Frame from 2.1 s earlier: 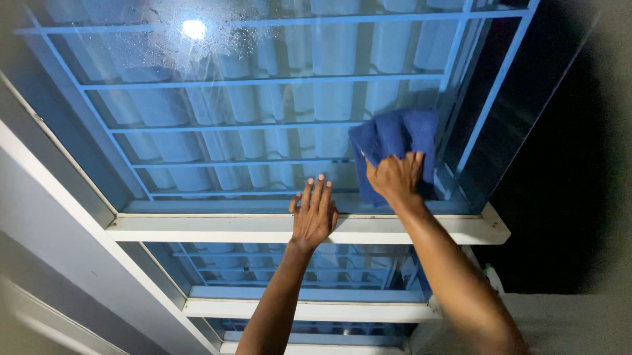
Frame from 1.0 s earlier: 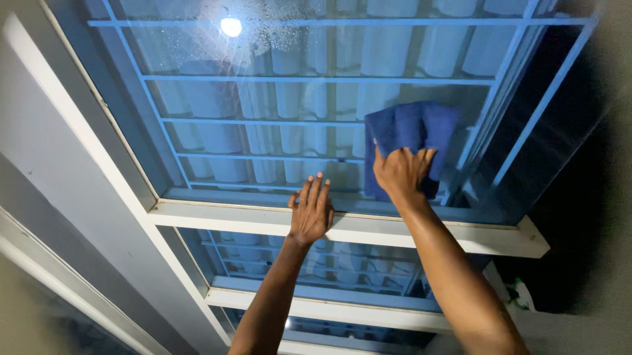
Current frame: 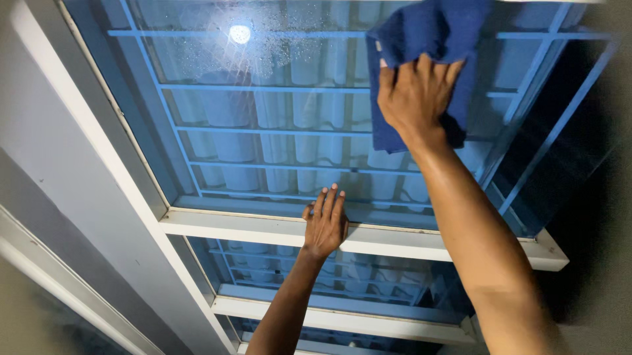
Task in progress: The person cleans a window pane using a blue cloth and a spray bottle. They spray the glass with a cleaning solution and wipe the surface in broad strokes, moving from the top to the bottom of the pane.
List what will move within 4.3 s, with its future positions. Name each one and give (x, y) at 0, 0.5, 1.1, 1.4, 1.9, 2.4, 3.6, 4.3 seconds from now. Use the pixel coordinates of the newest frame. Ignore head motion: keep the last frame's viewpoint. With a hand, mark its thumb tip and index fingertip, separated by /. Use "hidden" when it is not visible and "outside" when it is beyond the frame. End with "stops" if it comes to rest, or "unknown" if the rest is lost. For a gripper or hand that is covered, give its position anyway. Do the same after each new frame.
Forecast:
blue cloth: (425, 67) (440, 94) (416, 95) (382, 65) (376, 64) (374, 103) (349, 123) (338, 111)
left hand: (342, 214)/(340, 193) (342, 215)/(339, 192) (340, 213)/(337, 192) (340, 213)/(337, 190) (339, 212)/(334, 191) (339, 212)/(336, 191) (339, 214)/(334, 191) (349, 145)/(337, 121)
right hand: (386, 68)/(407, 60) (398, 94)/(421, 83) (377, 98)/(393, 70) (346, 68)/(361, 54) (337, 71)/(356, 53) (337, 111)/(349, 91) (319, 128)/(322, 100) (337, 117)/(335, 102)

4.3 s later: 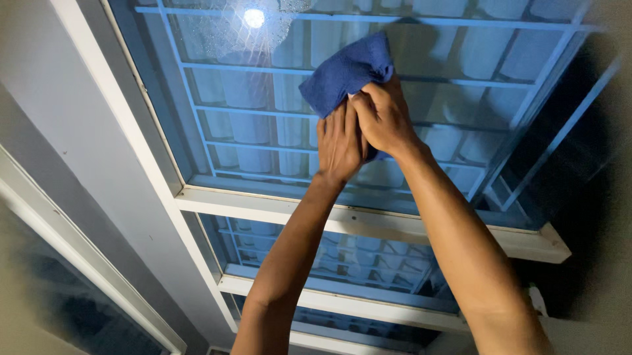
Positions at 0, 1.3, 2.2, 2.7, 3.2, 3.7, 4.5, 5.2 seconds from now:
blue cloth: (355, 91) (331, 79) (372, 40) (294, 53) (279, 57) (294, 42) (283, 38) (247, 39)
left hand: (363, 126)/(353, 102) (364, 102)/(347, 97) (396, 67)/(379, 53) (338, 56)/(325, 45) (322, 66)/(312, 49) (327, 69)/(302, 52) (318, 55)/(294, 38) (285, 49)/(273, 27)
right hand: (354, 95)/(353, 81) (365, 205)/(363, 215) (371, 204)/(367, 214) (372, 204)/(366, 210) (376, 206)/(368, 210) (376, 208)/(369, 212) (384, 209)/(376, 211) (355, 212)/(350, 221)

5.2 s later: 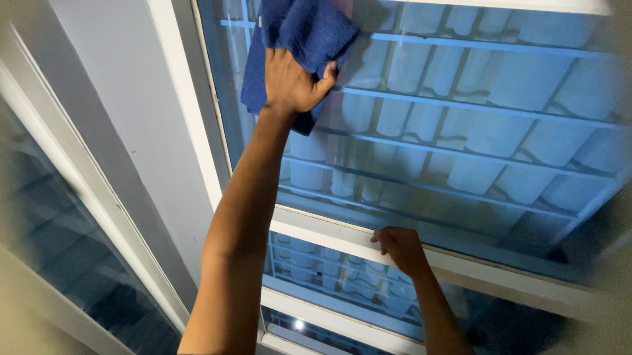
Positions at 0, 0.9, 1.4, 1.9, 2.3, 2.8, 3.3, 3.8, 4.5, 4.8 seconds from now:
blue cloth: (297, 54) (264, 64) (262, 44) (261, 60) (243, 69) (236, 61) (237, 45) (242, 49) (276, 53) (289, 101)
left hand: (332, 65)/(323, 45) (300, 63)/(280, 40) (301, 51)/(282, 17) (295, 72)/(281, 40) (278, 66)/(249, 42) (271, 62)/(242, 36) (272, 42)/(244, 20) (276, 46)/(252, 24) (313, 51)/(297, 37) (321, 102)/(313, 87)
right hand: (382, 231)/(376, 239) (388, 226)/(381, 235) (394, 230)/(387, 240) (393, 231)/(386, 240) (395, 231)/(389, 241) (397, 231)/(390, 240) (400, 227)/(393, 236) (403, 225)/(395, 234) (402, 225)/(392, 233) (403, 223)/(393, 229)

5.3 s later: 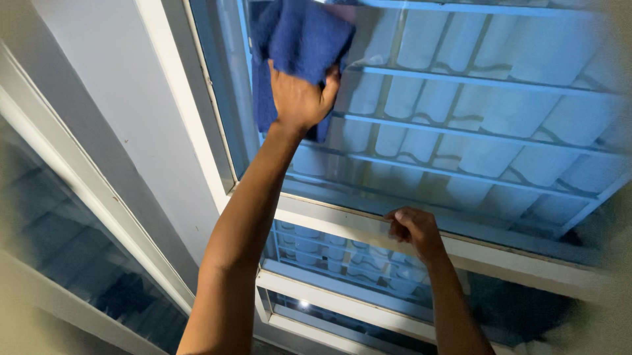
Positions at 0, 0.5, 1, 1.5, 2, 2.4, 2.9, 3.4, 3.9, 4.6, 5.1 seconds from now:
blue cloth: (299, 64) (329, 51) (321, 53) (325, 67) (320, 68) (346, 87) (398, 74) (361, 58) (370, 105) (405, 98) (442, 128)
left hand: (333, 73)/(330, 56) (357, 74)/(344, 65) (351, 65)/(350, 42) (340, 68)/(356, 36) (341, 67)/(342, 27) (373, 89)/(384, 59) (426, 81)/(441, 46) (399, 48)/(403, 10) (398, 104)/(416, 74) (431, 98)/(448, 66) (464, 133)/(494, 109)
right hand: (399, 212)/(388, 218) (396, 212)/(385, 215) (394, 211)/(384, 214) (387, 210)/(378, 215) (390, 208)/(379, 214) (394, 211)/(385, 215) (428, 222)/(422, 236) (429, 214)/(420, 227) (469, 225)/(458, 236) (474, 233)/(459, 244) (508, 235)/(495, 243)

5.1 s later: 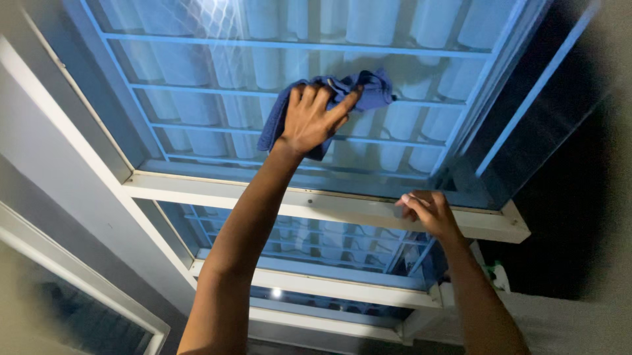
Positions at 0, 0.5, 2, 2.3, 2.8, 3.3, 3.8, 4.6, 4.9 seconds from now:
blue cloth: (324, 108) (355, 99) (362, 115) (374, 79) (384, 82) (375, 102) (413, 109) (436, 105) (496, 66)
left hand: (347, 110)/(361, 85) (381, 103)/(395, 73) (284, 177)/(264, 163) (285, 178)/(263, 164) (289, 184)/(270, 165) stops
right hand: (407, 197)/(400, 205) (421, 202)/(410, 211) (353, 107)/(360, 83) (361, 73)/(343, 58) (367, 81)/(357, 56) (365, 96)/(352, 76) (402, 104)/(408, 74) (434, 102)/(436, 72) (491, 71)/(498, 34)

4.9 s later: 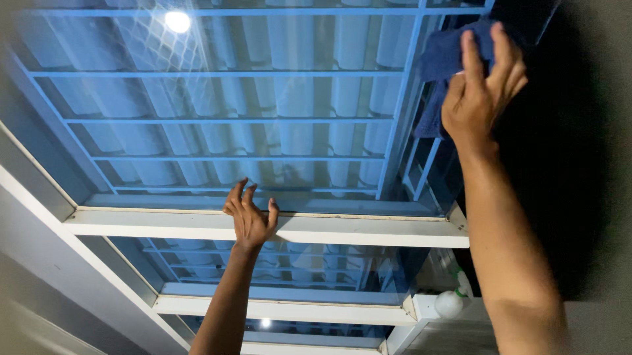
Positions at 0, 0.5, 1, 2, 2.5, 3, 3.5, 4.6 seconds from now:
blue cloth: (464, 71) (446, 84) (419, 129) (416, 123) (429, 128) (420, 153) (376, 163) (359, 146)
right hand: (460, 75)/(462, 40) (445, 84)/(440, 52) (413, 127)/(426, 97) (405, 123)/(403, 99) (425, 131)/(420, 109) (417, 151)/(414, 128) (370, 158)/(366, 139) (355, 143)/(352, 118)

